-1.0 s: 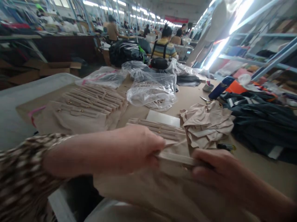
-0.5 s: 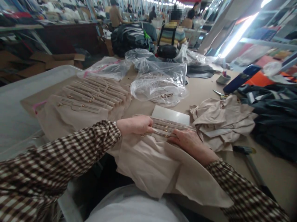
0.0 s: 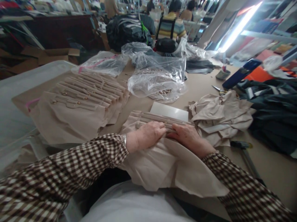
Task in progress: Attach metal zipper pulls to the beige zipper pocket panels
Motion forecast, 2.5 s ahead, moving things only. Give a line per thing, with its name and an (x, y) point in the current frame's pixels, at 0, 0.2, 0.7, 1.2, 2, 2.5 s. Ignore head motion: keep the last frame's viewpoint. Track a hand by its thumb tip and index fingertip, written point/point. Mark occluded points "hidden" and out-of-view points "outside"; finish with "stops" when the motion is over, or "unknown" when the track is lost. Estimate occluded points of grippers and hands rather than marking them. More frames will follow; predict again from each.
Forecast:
beige zipper pocket panel: (162, 162) (164, 165) (176, 159) stops
beige zipper pocket panel: hidden hidden hidden (219, 111) (280, 103) (244, 143)
left hand: (163, 133)/(163, 135) (162, 136)/(165, 134) (158, 143)/(165, 132) (161, 141)/(168, 130) (162, 136)/(168, 127) (250, 126)/(234, 128)
right hand: (169, 134)/(174, 132) (168, 147)/(165, 140) (198, 148)/(192, 148) (229, 120)/(222, 118) outside (236, 118)/(226, 117)

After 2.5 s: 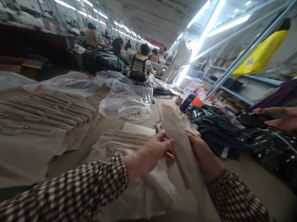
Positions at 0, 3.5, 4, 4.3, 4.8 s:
beige zipper pocket panel: (183, 151) (154, 161) (195, 142) (190, 157) (123, 202)
right hand: (178, 134)/(175, 133) (174, 145)/(168, 143) (201, 125)/(194, 124) unknown

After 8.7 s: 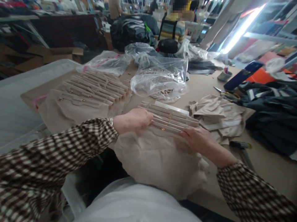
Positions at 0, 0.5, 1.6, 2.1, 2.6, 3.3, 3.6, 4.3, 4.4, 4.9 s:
beige zipper pocket panel: (158, 157) (167, 158) (169, 162) (169, 162) hidden hidden hidden hidden hidden hidden
beige zipper pocket panel: hidden hidden (260, 120) (212, 193) (161, 181) (159, 161) stops
beige zipper pocket panel: hidden hidden hidden hidden hidden hidden hidden (211, 113) (217, 113) (269, 110)
left hand: (152, 123)/(146, 125) (160, 139)/(165, 138) (174, 142)/(177, 145) (219, 156)/(215, 155) (151, 140)/(143, 144) (159, 147)/(167, 144) (159, 150)/(165, 144) (159, 150)/(165, 144) (159, 149)/(165, 143) (186, 139)/(186, 142)
right hand: (181, 134)/(184, 139) (185, 130)/(188, 133) outside (239, 138)/(216, 121) (195, 159)/(199, 166) (191, 129)/(192, 132) (221, 114)/(215, 106) (224, 105)/(221, 107) (234, 101)/(231, 102) (289, 94)/(281, 99)

